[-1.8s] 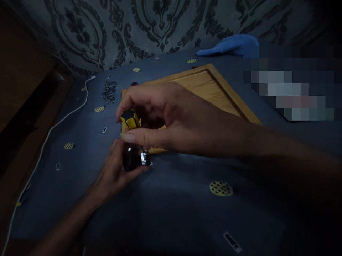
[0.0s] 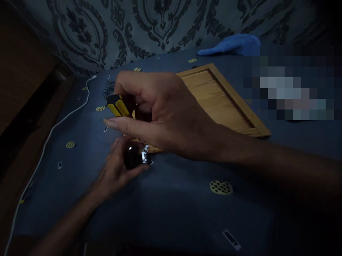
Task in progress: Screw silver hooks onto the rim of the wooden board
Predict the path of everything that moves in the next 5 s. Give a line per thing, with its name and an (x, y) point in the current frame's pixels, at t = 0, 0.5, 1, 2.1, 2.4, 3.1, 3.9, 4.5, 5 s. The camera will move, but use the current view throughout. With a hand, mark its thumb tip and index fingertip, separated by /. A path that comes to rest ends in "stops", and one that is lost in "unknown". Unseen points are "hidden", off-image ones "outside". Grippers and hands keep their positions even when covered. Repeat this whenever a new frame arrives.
yellow and black screwdriver: (122, 112) (123, 118) (121, 122) (130, 129) (131, 137) (127, 140) (150, 130) (137, 129) (122, 127)
left hand: (146, 160)/(139, 144) (146, 159)/(139, 143) (146, 159)/(138, 137) (147, 160)/(139, 136) (147, 161)/(140, 137) (148, 161)/(141, 141) (148, 163)/(142, 137) (146, 162)/(141, 137) (147, 160)/(139, 146)
right hand: (104, 118)/(129, 116) (105, 126)/(130, 122) (106, 130)/(128, 127) (113, 138)/(134, 129) (114, 147)/(134, 135) (110, 150)/(133, 143) (135, 133)/(144, 131) (121, 135)/(133, 126) (113, 140)/(124, 134)

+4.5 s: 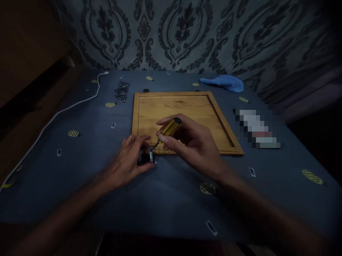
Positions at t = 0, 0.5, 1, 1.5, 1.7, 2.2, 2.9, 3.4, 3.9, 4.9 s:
yellow and black screwdriver: (166, 132) (154, 128) (157, 126) (159, 123) (160, 122) (159, 125) (160, 129) (161, 125) (160, 126) (163, 128)
left hand: (151, 161)/(151, 139) (152, 159)/(148, 146) (152, 161)/(147, 145) (152, 161)/(150, 141) (152, 161)/(149, 141) (152, 160)/(148, 143) (151, 161)/(150, 142) (152, 161)/(150, 140) (152, 161)/(148, 140) (152, 160)/(149, 143)
right hand: (156, 135)/(159, 129) (145, 138)/(153, 134) (151, 136)/(163, 137) unknown

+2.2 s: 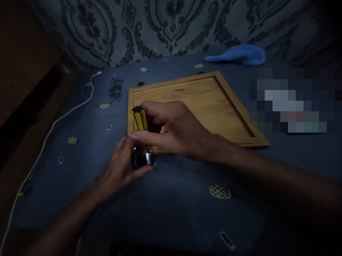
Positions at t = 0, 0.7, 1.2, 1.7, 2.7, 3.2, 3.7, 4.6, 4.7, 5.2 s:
yellow and black screwdriver: (142, 124) (143, 130) (146, 124) (144, 126) (143, 129) (150, 116) (144, 126) (142, 131) (143, 134) (143, 135)
right hand: (127, 135)/(153, 132) (122, 139)/(154, 135) (125, 132)/(148, 132) (127, 135)/(154, 132) (138, 136)/(142, 144) (126, 121)/(145, 120) (128, 129)/(149, 129) (127, 141)/(149, 136) (125, 143)/(150, 138) (124, 141)/(148, 142)

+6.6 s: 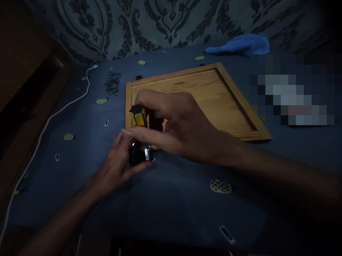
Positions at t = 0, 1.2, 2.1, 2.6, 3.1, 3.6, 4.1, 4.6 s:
yellow and black screwdriver: (141, 122) (158, 119) (157, 131) (156, 138) (156, 136) (157, 134) (155, 137) (151, 129)
right hand: (121, 130)/(144, 127) (139, 116)/(159, 120) (145, 127)/(160, 133) (146, 134)/(156, 137) (149, 133)/(154, 134) (152, 132)/(157, 133) (150, 136)/(155, 135) (142, 122)/(151, 125)

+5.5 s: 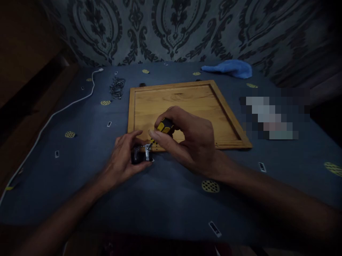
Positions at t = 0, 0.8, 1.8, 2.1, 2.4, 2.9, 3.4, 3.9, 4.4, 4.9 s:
yellow and black screwdriver: (161, 131) (156, 125) (161, 118) (156, 124) (154, 125) (149, 128) (156, 126) (157, 122) (152, 127) (151, 128)
left hand: (149, 159)/(143, 133) (146, 158)/(141, 135) (147, 159)/(140, 133) (148, 159)/(141, 138) (147, 158)/(139, 138) (146, 158)/(139, 140) (148, 159)/(140, 138) (147, 159)/(140, 133) (148, 158)/(140, 140) (147, 158)/(140, 140)
right hand: (147, 132)/(157, 133) (151, 130)/(149, 132) (146, 120)/(162, 120) (144, 127)/(161, 131) (143, 130)/(156, 132) (146, 135)/(147, 135) (144, 128)/(155, 127) (145, 125)/(159, 127) (142, 132)/(154, 132) (141, 134)/(153, 136)

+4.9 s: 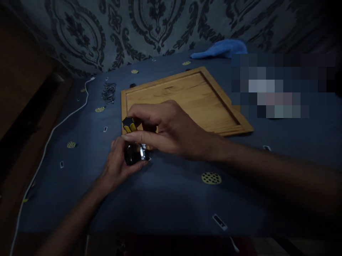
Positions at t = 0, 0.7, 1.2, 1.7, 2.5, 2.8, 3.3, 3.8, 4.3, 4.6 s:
yellow and black screwdriver: (131, 128) (137, 117) (136, 122) (133, 127) (131, 130) (140, 109) (135, 122) (132, 127) (135, 129) (135, 124)
left hand: (144, 158)/(135, 141) (144, 158)/(134, 134) (145, 158)/(135, 137) (145, 158)/(136, 140) (146, 158)/(137, 142) (146, 159)/(135, 134) (146, 158)/(136, 135) (145, 158)/(137, 140) (145, 158)/(136, 138) (145, 159)/(136, 136)
right hand: (121, 135)/(134, 136) (121, 117)/(139, 121) (123, 128)/(138, 129) (124, 134)/(132, 137) (120, 133)/(140, 138) (122, 107)/(142, 116) (123, 126)/(141, 129) (122, 130)/(141, 136) (124, 136)/(135, 137) (125, 125)/(136, 129)

